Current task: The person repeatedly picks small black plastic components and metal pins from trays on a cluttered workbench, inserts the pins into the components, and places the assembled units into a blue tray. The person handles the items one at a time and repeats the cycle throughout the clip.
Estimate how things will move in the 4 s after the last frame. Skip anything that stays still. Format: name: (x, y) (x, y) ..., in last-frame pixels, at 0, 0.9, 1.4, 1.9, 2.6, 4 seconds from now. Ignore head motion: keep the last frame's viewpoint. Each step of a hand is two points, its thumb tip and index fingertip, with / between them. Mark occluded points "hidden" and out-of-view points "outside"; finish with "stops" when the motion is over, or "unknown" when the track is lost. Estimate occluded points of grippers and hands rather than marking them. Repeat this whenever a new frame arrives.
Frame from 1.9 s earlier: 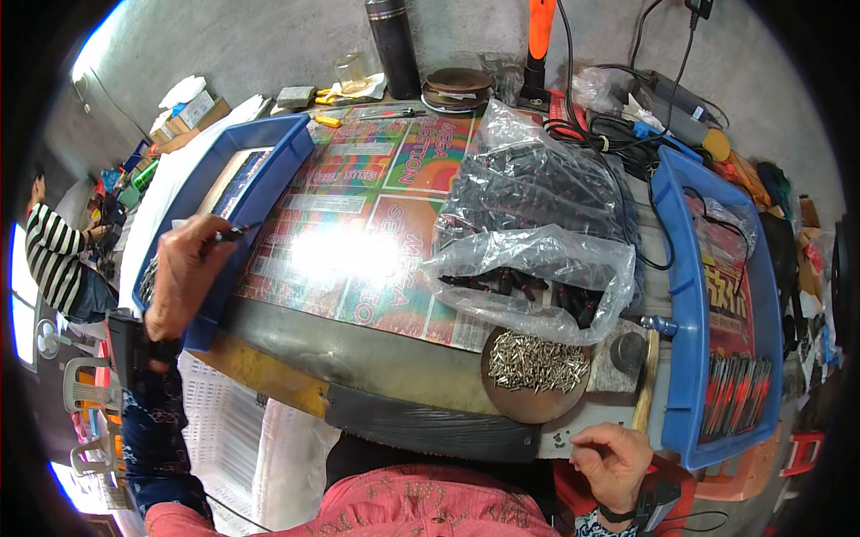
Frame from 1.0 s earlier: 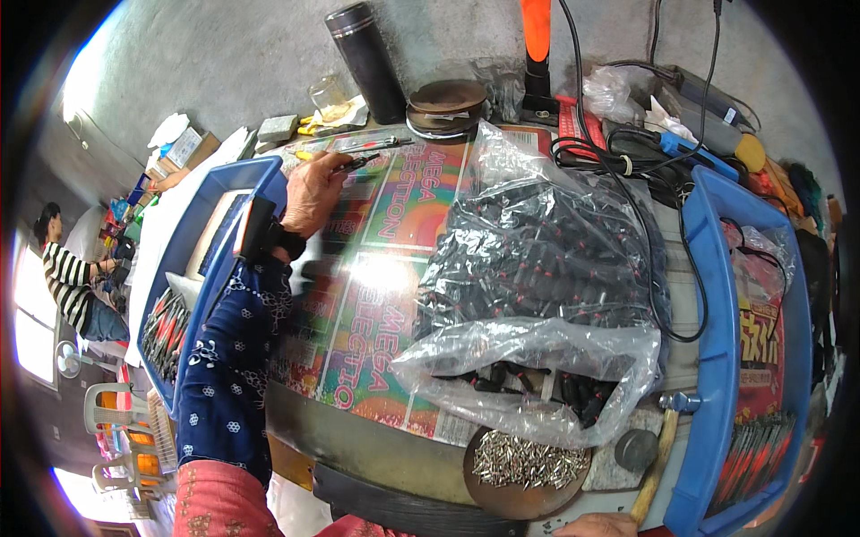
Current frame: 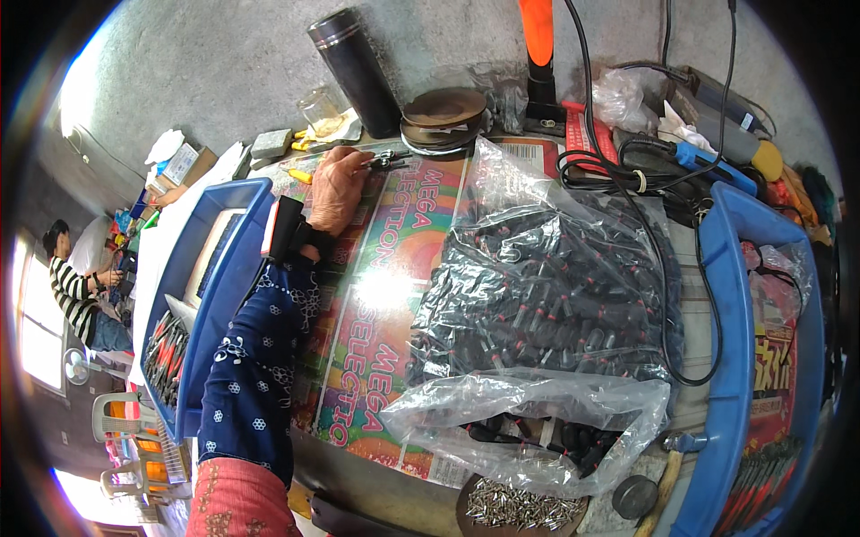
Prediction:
left hand: (363, 171)/(370, 159) (185, 317)/(185, 314) (192, 341)/(195, 337) (204, 318)/(204, 320) (158, 311)/(159, 297) (251, 436)/(254, 408)
right hand: outside (581, 536)/(581, 530) (587, 525)/(585, 519) (581, 536)/(578, 533) (725, 527)/(732, 517) unknown

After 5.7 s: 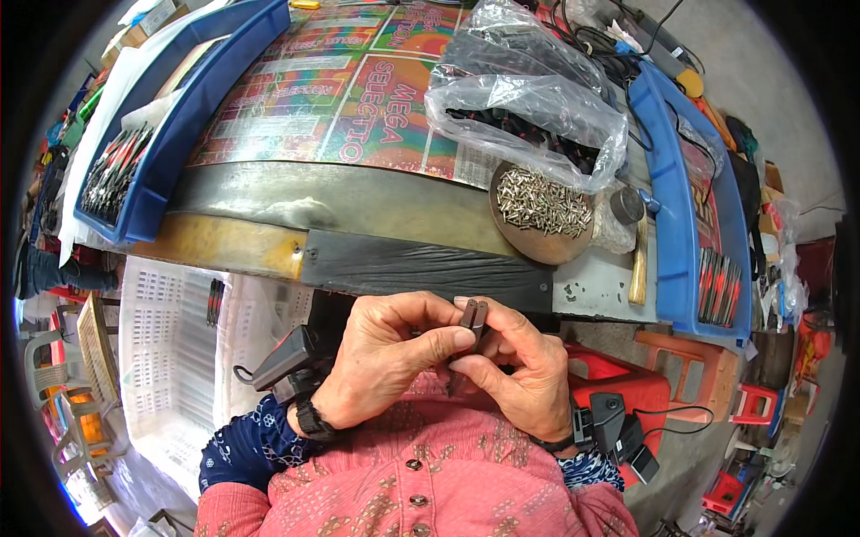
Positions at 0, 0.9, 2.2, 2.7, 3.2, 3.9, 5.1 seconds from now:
black and red metal blade strip: (464, 329) (467, 332) (468, 303) (466, 324) (473, 295) (440, 271) (447, 313)
black and red metal blade strip: (476, 330) (476, 334) (476, 306) (475, 328) (477, 302) (442, 279) (450, 322)
left hand: (464, 334)/(470, 329) (475, 316)/(476, 312) (479, 254)/(482, 263) (484, 296)/(481, 294) (491, 319)/(482, 285) (444, 291)/(445, 264) (450, 334)/(455, 305)
right hand: (455, 360)/(466, 294) (464, 349)/(470, 276) (465, 296)/(464, 236) (488, 301)/(481, 251) (502, 297)/(503, 272) (569, 144)/(576, 145) (536, 307)/(546, 281)

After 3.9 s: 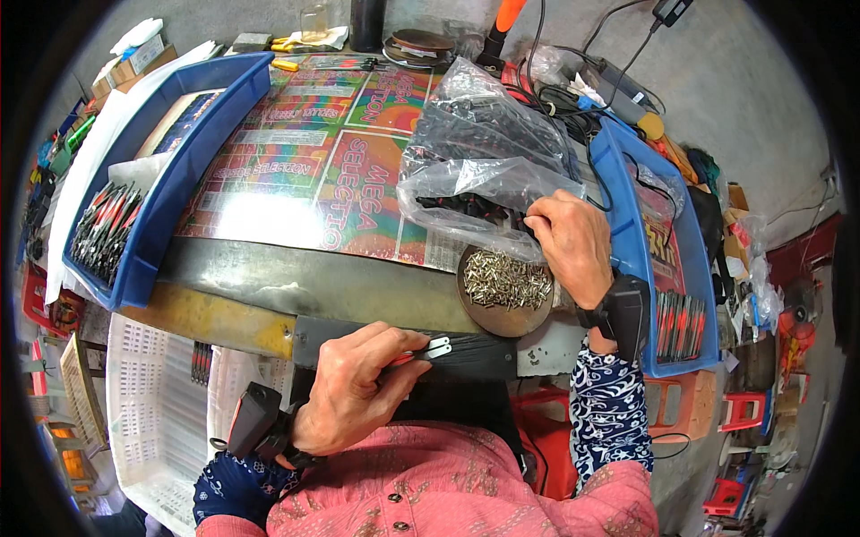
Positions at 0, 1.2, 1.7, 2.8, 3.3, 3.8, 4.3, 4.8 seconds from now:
black and red metal blade strip: (415, 350) (424, 387) (429, 414) (426, 424) hidden hidden hidden (406, 394)
black and red metal blade strip: (418, 357) (426, 394) (431, 420) (427, 428) hidden hidden hidden (409, 399)
black plastic end piece with red ring: hidden (511, 368) (486, 397) (453, 420) (443, 428) (438, 430) (447, 418) (440, 389)
left hand: (419, 367)/(420, 344) (427, 403)/(430, 381) (434, 426)/(440, 405) (420, 434)/(432, 413) (421, 443)/(424, 421) (422, 444)/(426, 423) (424, 431)/(431, 408) (413, 403)/(419, 382)
right hand: (530, 217)/(537, 216) (502, 375)/(510, 354) (483, 406)/(481, 382) (446, 431)/(446, 405) (442, 437)/(444, 415) (439, 437)/(440, 419) (444, 427)/(445, 403) (513, 326)/(530, 296)

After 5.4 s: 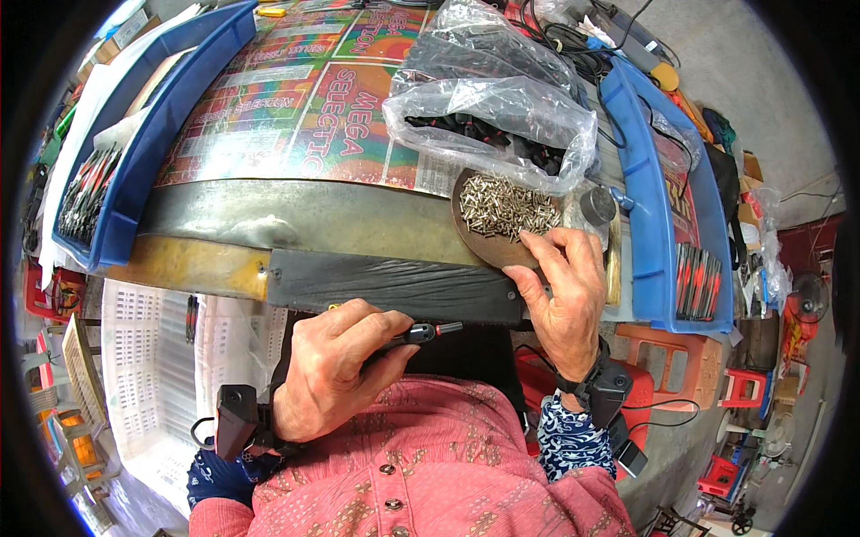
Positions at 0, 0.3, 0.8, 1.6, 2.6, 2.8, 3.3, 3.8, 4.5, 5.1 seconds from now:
black plastic end piece with red ring: (431, 332) (432, 334) (433, 335) (434, 354) (424, 348) (424, 344) (438, 338) (435, 340) (433, 315) (432, 317)
small silver metal pin: hidden hidden (515, 265) (441, 347) hidden hidden hidden hidden hidden hidden
left hand: (408, 352)/(404, 326) (407, 355)/(406, 328) (406, 355)/(403, 330) (419, 373)/(418, 346) (415, 363)/(416, 341) (411, 358)/(410, 341) (411, 357)/(416, 328) (416, 357)/(421, 329) (410, 333)/(411, 310) (408, 337)/(406, 315)
right hand: (509, 271)/(530, 236) (513, 274)/(533, 237) (519, 274)/(524, 260) (446, 344)/(450, 335) (437, 361)/(435, 337) (441, 352)/(433, 334) (446, 338)/(444, 312) (437, 332)/(430, 326) (507, 268)/(527, 231) (513, 271)/(519, 257)

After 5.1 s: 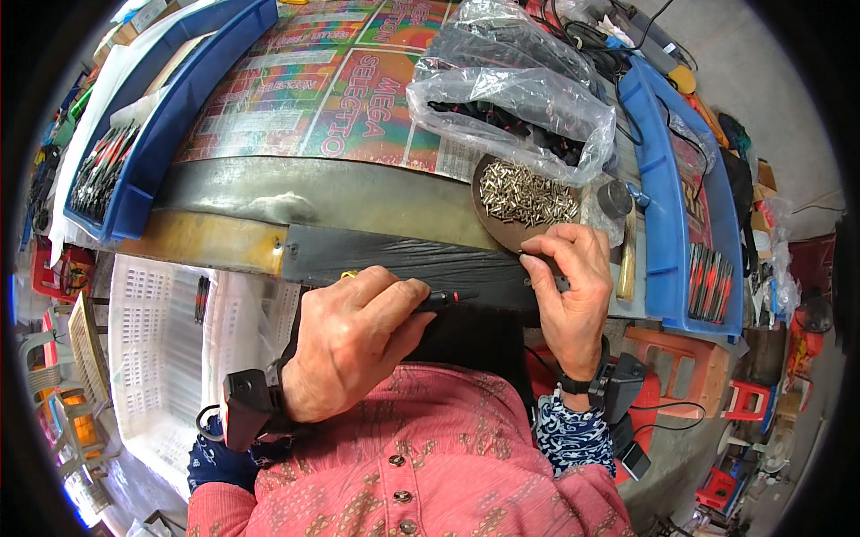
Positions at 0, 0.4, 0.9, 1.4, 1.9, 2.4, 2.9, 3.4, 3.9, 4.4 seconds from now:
black plastic end piece with red ring: (447, 299) (451, 311) (445, 330) (451, 333) (448, 334) (447, 326) (457, 318) (451, 323) (452, 327) (444, 326)
small silver metal pin: (521, 252) (500, 287) (445, 330) (460, 333) (456, 333) (452, 329) hidden hidden hidden hidden
left hand: (422, 319)/(421, 295) (424, 334)/(420, 312) (435, 343)/(431, 332) (429, 352)/(430, 325) (429, 350)/(431, 327) (426, 346)/(430, 320) stops
right hand: (529, 259)/(535, 245) (505, 292)/(515, 283) (452, 335)/(458, 318) (468, 333)/(474, 321) (464, 338)/(470, 324) (455, 336)/(464, 323) (455, 327)/(477, 315) (452, 323)/(445, 307) (461, 331)/(456, 310) (446, 320)/(446, 312)

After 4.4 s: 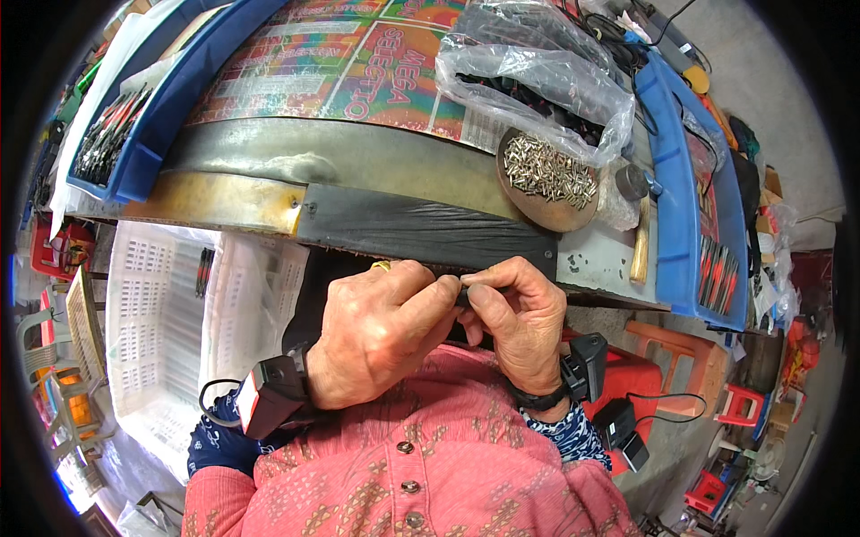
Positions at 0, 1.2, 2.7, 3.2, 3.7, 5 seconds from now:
black plastic end piece with red ring: (464, 295) (466, 291) (321, 70) (262, 50) (183, 49) outside
left hand: (445, 311)/(455, 285) (446, 307)/(457, 281) (302, 113)/(287, 95) (228, 90)/(224, 77) (143, 88)/(142, 78) outside
right hand: (466, 289)/(466, 281) (470, 283)/(471, 276) (532, 252)/(536, 237) (542, 262)/(545, 244) (541, 291)/(552, 264) (525, 323)/(532, 290)

